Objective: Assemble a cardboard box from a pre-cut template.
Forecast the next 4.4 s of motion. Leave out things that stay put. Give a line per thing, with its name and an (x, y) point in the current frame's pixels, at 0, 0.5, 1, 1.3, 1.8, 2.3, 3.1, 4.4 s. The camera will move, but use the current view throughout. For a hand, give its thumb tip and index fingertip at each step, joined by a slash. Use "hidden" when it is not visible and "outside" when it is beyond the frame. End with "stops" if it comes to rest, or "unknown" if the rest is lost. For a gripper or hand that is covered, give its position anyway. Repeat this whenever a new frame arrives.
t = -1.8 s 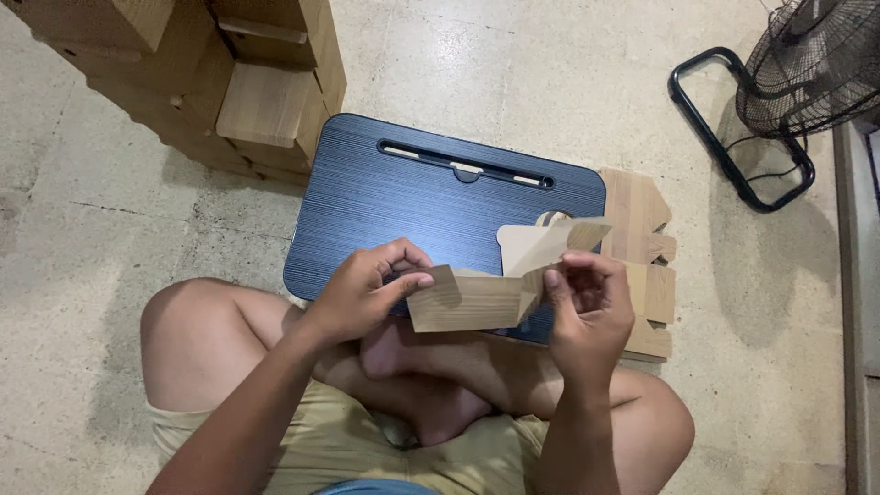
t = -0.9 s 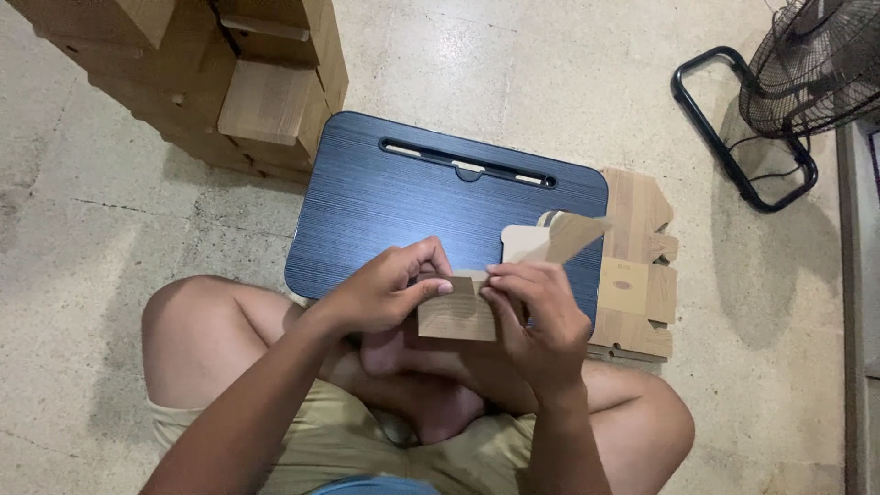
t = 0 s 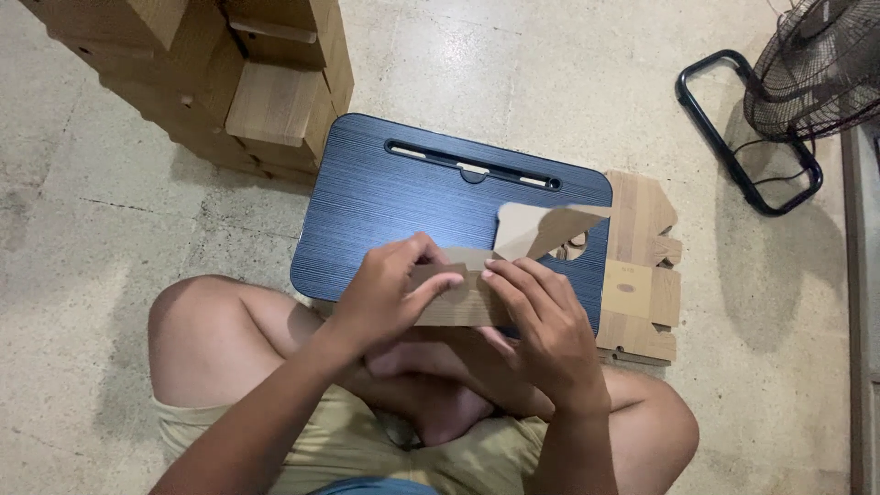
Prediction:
wood-grain cardboard box: (461, 292) (460, 291) (461, 297) (463, 298) (448, 273) (428, 267) (464, 281) (479, 295)
left hand: (459, 279)/(438, 272) (451, 264)/(428, 261) (459, 278)/(475, 264) (460, 285)/(472, 261) (475, 344)/(402, 244) (453, 305)/(379, 221) (457, 326)/(470, 276) (474, 360)/(486, 309)
right hand: (476, 315)/(489, 275) (477, 320)/(491, 281) (473, 333)/(485, 286) (472, 329)/(487, 283) (445, 315)/(480, 276) (506, 296)/(516, 283) (506, 311)/(526, 312) (518, 311)/(537, 308)

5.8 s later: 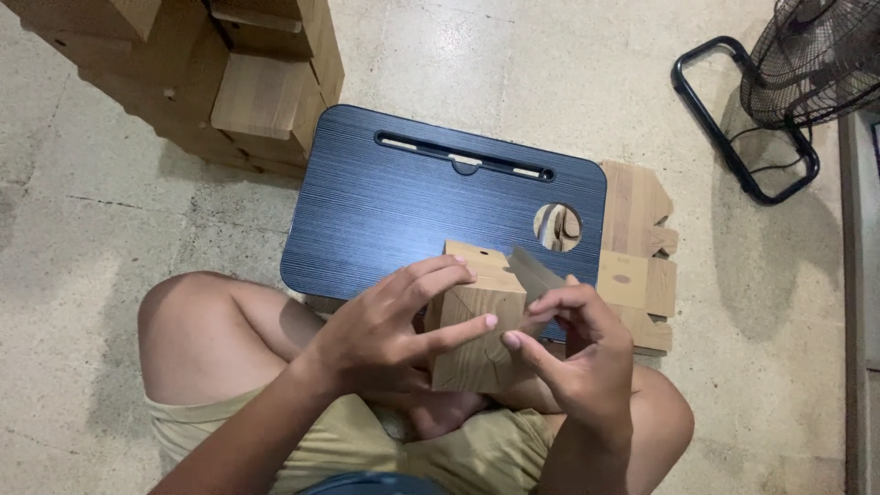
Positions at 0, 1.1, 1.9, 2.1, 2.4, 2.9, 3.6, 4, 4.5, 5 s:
wood-grain cardboard box: (477, 316) (482, 324) (457, 280) (458, 277) (444, 272) (454, 279) (472, 288) (464, 299) (412, 285) (322, 141)
left hand: (475, 393)/(493, 322) (480, 400)/(485, 329) (393, 227)/(436, 223) (452, 309)/(399, 211) (443, 309)/(412, 227) (436, 303)/(422, 224) (461, 330)/(440, 229) (441, 300)/(435, 221) (370, 254)/(427, 259) (223, 256)/(264, 230)
right hand: (506, 334)/(533, 310) (495, 338)/(540, 307) (469, 328)/(491, 240) (485, 304)/(497, 242) (461, 314)/(470, 276) (487, 303)/(474, 279) (517, 305)/(524, 251) (578, 334)/(523, 222) (456, 370)/(463, 283) (354, 206)/(375, 144)

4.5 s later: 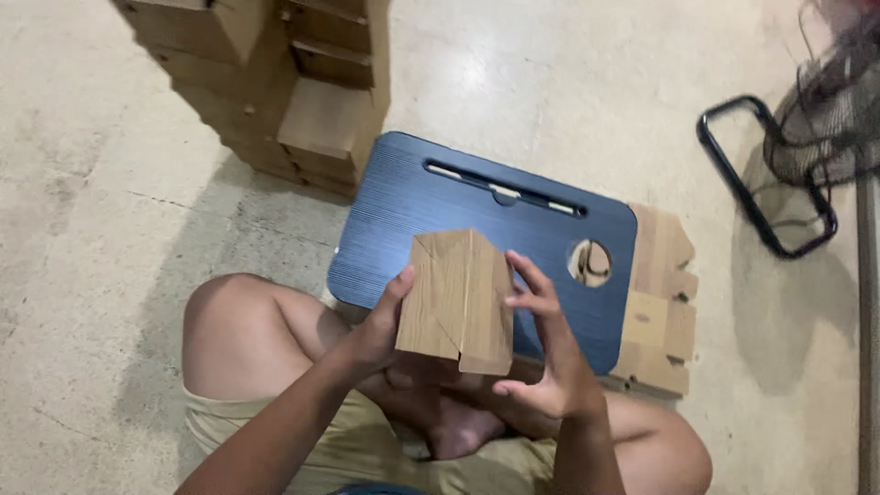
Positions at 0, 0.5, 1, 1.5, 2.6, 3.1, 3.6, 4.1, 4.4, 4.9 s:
wood-grain cardboard box: (455, 300) (378, 160) (300, 107) (305, 96) (347, 98) stops
left hand: (410, 268)/(460, 277) (272, 258)/(306, 237) (285, 242)/(317, 241) (308, 231)/(336, 231) (424, 284)/(414, 272) (538, 293)/(537, 286) (544, 307)/(544, 299) (537, 300)/(538, 294) stops
right hand: (495, 384)/(505, 302) (400, 221)/(427, 167) (330, 152)/(341, 108) (332, 137)/(344, 95) (571, 250)/(593, 213) (686, 292)/(737, 270) (678, 310)/(741, 287) (655, 319)/(710, 295) (648, 315)/(700, 302) (681, 312)/(690, 323)

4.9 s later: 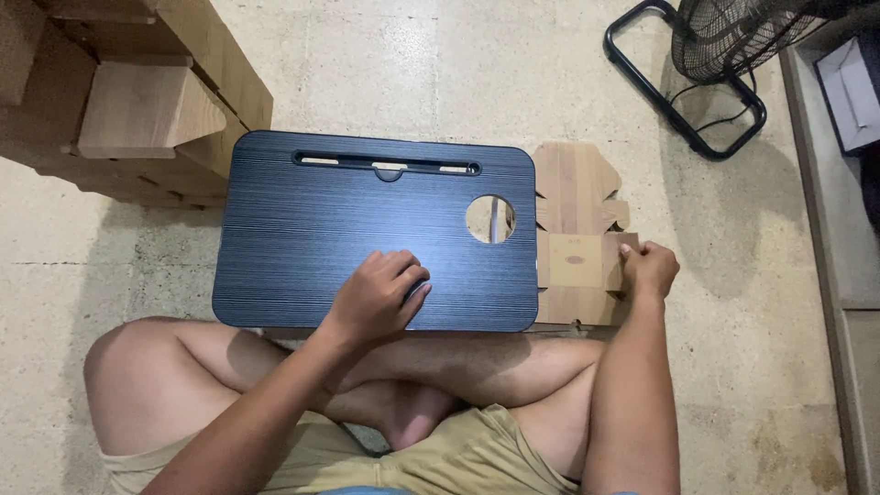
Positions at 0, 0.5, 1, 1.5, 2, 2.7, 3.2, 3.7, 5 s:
pre-cut wood-grain cardboard box template: (577, 241) (592, 234) (400, 235) (354, 235) (366, 242) (348, 244) (350, 242) (351, 243) (311, 249)
left hand: (427, 286)/(425, 277) (426, 290)/(418, 284) (385, 362)/(376, 361) (403, 263)/(395, 218) (409, 275)/(403, 223) (364, 258)/(361, 214) (365, 257)/(362, 212) (364, 258)/(361, 213) (222, 274)/(225, 192)
right hand: (621, 249)/(631, 258) (661, 223)/(661, 214) (387, 303)/(374, 282) (403, 299)/(404, 277) (462, 257)/(499, 211) (425, 269)/(430, 235) (418, 272)/(429, 248) (454, 264)/(471, 221) (355, 302)/(366, 250)

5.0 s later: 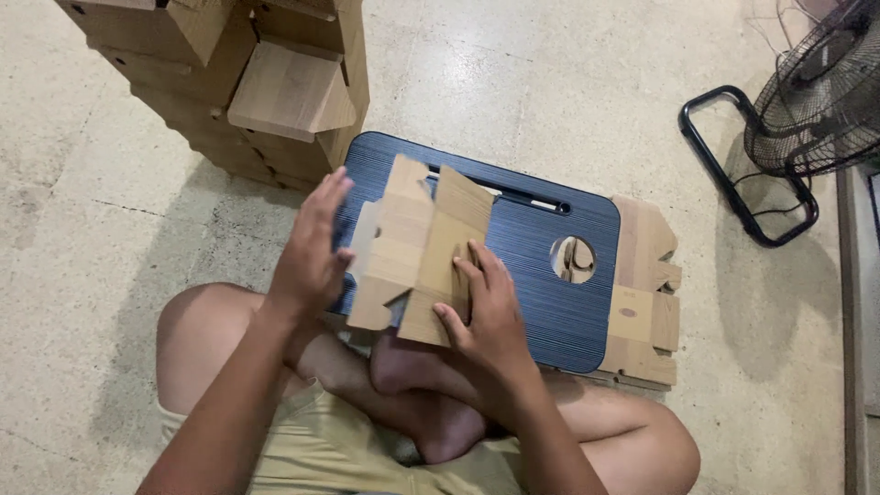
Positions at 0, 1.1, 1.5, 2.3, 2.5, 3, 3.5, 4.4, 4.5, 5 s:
pre-cut wood-grain cardboard box template: (424, 252) (429, 256) (433, 256) (460, 261) (456, 262) (449, 253) (444, 250) stops
left hand: (348, 258)/(351, 181) (405, 271)/(373, 230) (428, 274)/(388, 234) (478, 313)/(480, 270) (455, 310)/(459, 268) (469, 331)/(472, 294) (457, 341)/(459, 287) (465, 333)/(465, 291) (466, 329)/(466, 290) (462, 324)/(462, 291)
right hand: (436, 308)/(456, 261) (454, 306)/(473, 262) (446, 309)/(467, 265) (548, 290)/(590, 249) (566, 305)/(598, 260) (496, 371)/(501, 292) (547, 329)/(532, 299) (552, 247)/(589, 208) (529, 251)/(573, 201) (521, 259)/(558, 201)

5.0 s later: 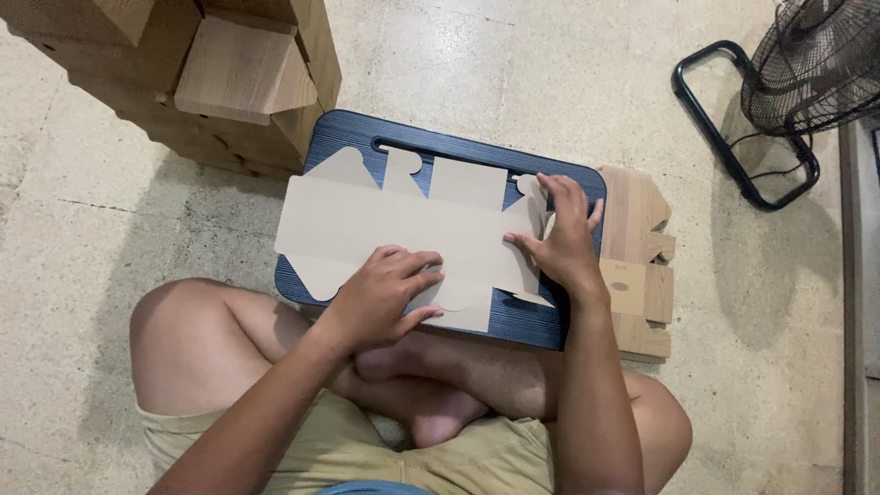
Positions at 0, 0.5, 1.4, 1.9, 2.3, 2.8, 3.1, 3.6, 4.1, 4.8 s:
left hand: (442, 311)/(442, 276) (446, 309)/(444, 279) (441, 310)/(445, 274) (415, 274)/(396, 204) (419, 271)/(401, 204) (417, 269)/(403, 205) (409, 256)/(404, 207) (407, 254)/(400, 203) (407, 255)/(400, 202) (399, 243)/(405, 212)
right hand: (504, 240)/(540, 177) (502, 235)/(537, 172) (506, 244)/(509, 226) (478, 221)/(487, 153) (475, 224)/(479, 163) (443, 266)/(454, 218) (434, 259)/(456, 218) (439, 342)/(425, 293) (438, 341)/(428, 282) (447, 341)/(435, 295)

